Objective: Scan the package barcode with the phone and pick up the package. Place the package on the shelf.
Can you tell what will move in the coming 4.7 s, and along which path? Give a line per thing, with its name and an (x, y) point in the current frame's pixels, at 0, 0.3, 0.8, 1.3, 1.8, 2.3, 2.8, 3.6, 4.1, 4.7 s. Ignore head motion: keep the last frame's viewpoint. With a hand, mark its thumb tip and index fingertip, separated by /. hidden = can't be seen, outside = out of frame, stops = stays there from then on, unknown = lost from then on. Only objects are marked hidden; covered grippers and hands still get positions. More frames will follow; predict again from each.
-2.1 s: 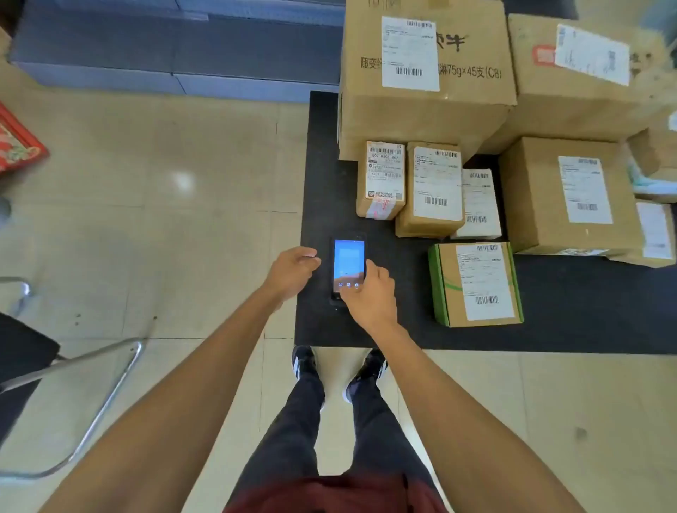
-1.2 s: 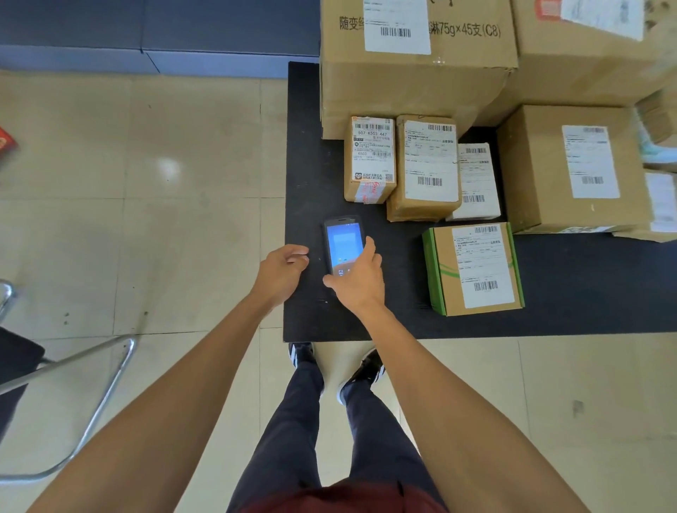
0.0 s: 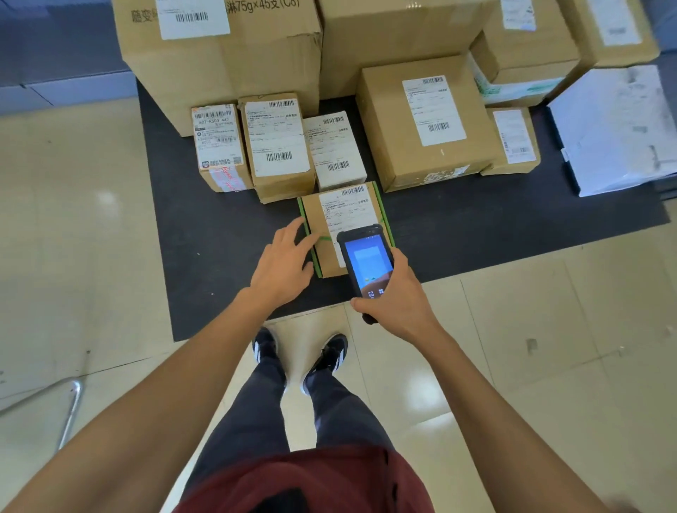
black handheld phone scanner: (368, 268) (380, 278) (385, 292) (392, 301) (380, 285) (282, 245) (255, 249) (258, 253) stops
flat cardboard box with green sides: (344, 224) (344, 224) (344, 224) (344, 224) (344, 224) (344, 224) (344, 224) (344, 224) (345, 227) (415, 234)
left hand: (308, 263)/(316, 230) (315, 267)/(323, 236) (324, 273)/(324, 239) (323, 274)/(325, 241) (310, 267)/(311, 241) (229, 265)/(224, 247) (207, 274)/(203, 255) (243, 259)/(239, 232) (326, 274)/(320, 226) (379, 272)/(393, 219)
right hand: (352, 301)/(383, 252) (365, 312)/(399, 268) (372, 322)/(401, 291) (377, 329)/(404, 302) (368, 316)/(392, 281) (268, 279)/(307, 229) (242, 278)/(279, 234) (275, 269)/(281, 248) (368, 277)/(384, 228) (403, 281)/(446, 256)

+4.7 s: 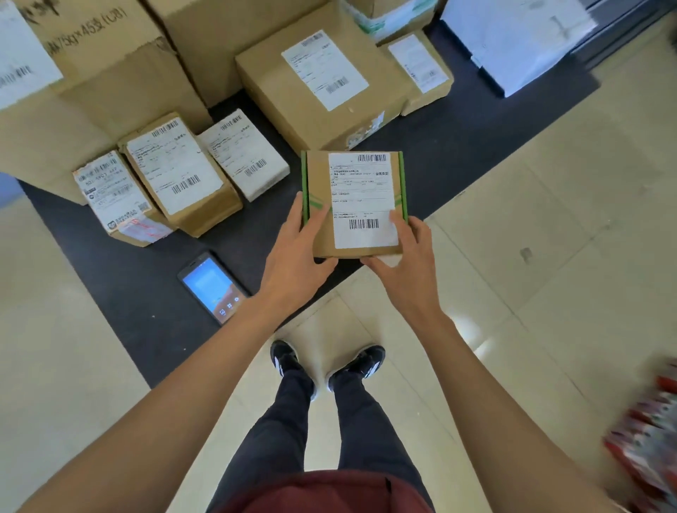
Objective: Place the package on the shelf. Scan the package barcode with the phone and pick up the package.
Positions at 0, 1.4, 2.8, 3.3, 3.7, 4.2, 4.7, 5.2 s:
flat cardboard box with green sides: (354, 203) outside outside outside outside outside outside outside
left hand: (334, 257)/(324, 198) outside outside outside outside outside outside outside
right hand: (363, 255)/(394, 212) outside outside outside outside outside outside outside

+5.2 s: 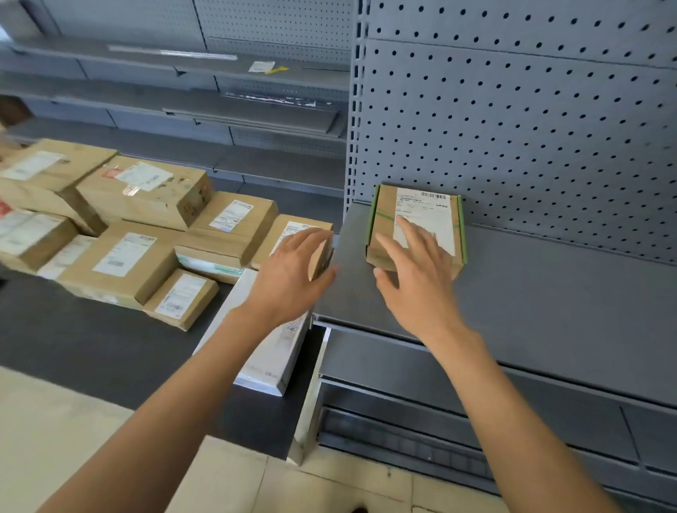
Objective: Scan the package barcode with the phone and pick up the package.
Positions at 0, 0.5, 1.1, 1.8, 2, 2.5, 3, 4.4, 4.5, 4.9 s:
left hand: (334, 266)/(328, 232) (102, 300)/(100, 269) outside outside outside outside outside outside outside outside
right hand: (381, 268)/(381, 238) (177, 296)/(178, 258) outside outside outside outside outside outside outside outside

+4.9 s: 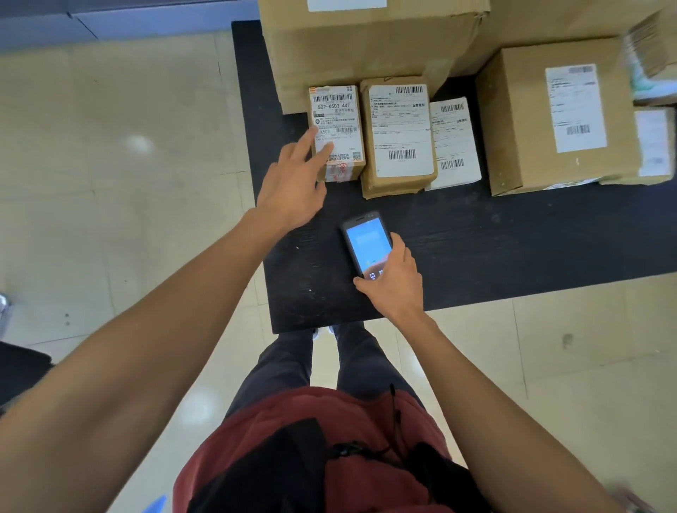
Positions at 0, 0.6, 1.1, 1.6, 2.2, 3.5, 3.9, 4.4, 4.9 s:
black handheld phone scanner: (369, 248) (390, 201) (370, 193) (361, 193) (363, 201) (362, 251) stops
small cardboard box with red-printed tape: (337, 131) (333, 153) (329, 156) (330, 154) (332, 152) (334, 155) (333, 154) (329, 148) (461, 136)
left hand: (318, 183)/(326, 144) (317, 202)/(322, 169) (311, 210)/(321, 179) (311, 210)/(321, 179) (312, 208)/(323, 175) (321, 200)/(315, 163) (328, 200)/(315, 153) (322, 192)/(306, 143) (422, 194)/(435, 131)
right hand: (355, 280)/(392, 237) (366, 234)/(412, 193) (352, 230)/(387, 197) (344, 226)/(379, 197) (348, 232)/(379, 204) (360, 218)/(377, 172) (352, 193)/(354, 153) (340, 193)/(348, 153) (438, 203)/(470, 156)

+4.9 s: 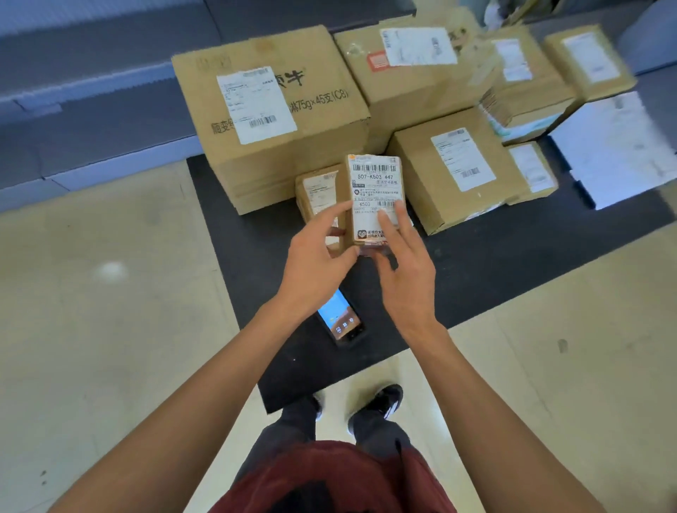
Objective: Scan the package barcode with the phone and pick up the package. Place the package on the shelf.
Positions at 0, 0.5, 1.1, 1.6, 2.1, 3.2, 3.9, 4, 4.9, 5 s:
small cardboard box with red-printed tape: (376, 201) (635, 243) outside outside outside outside outside outside outside outside
left hand: (358, 249)/(352, 203) (585, 267)/(585, 235) outside outside outside outside outside outside outside outside
right hand: (375, 253)/(384, 214) (612, 291)/(652, 259) outside outside outside outside outside outside outside outside

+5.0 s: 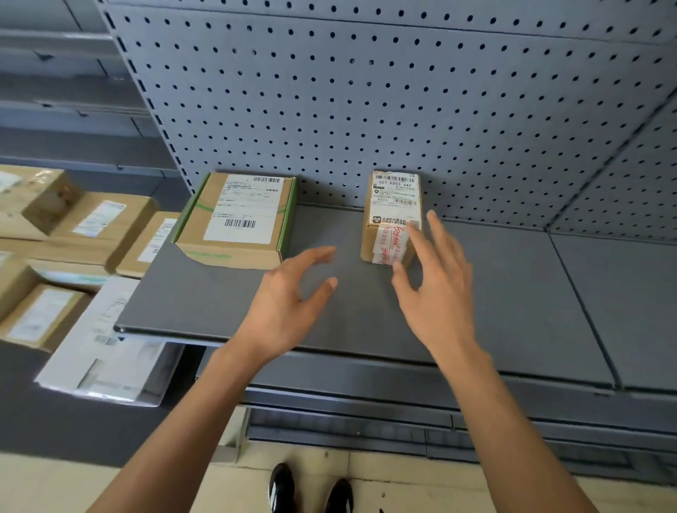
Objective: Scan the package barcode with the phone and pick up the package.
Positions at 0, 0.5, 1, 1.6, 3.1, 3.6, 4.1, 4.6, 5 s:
left hand: (331, 280)/(333, 251) (151, 324)/(142, 289) outside outside outside outside outside outside outside
right hand: (398, 265)/(411, 227) (212, 308)/(205, 269) outside outside outside outside outside outside outside

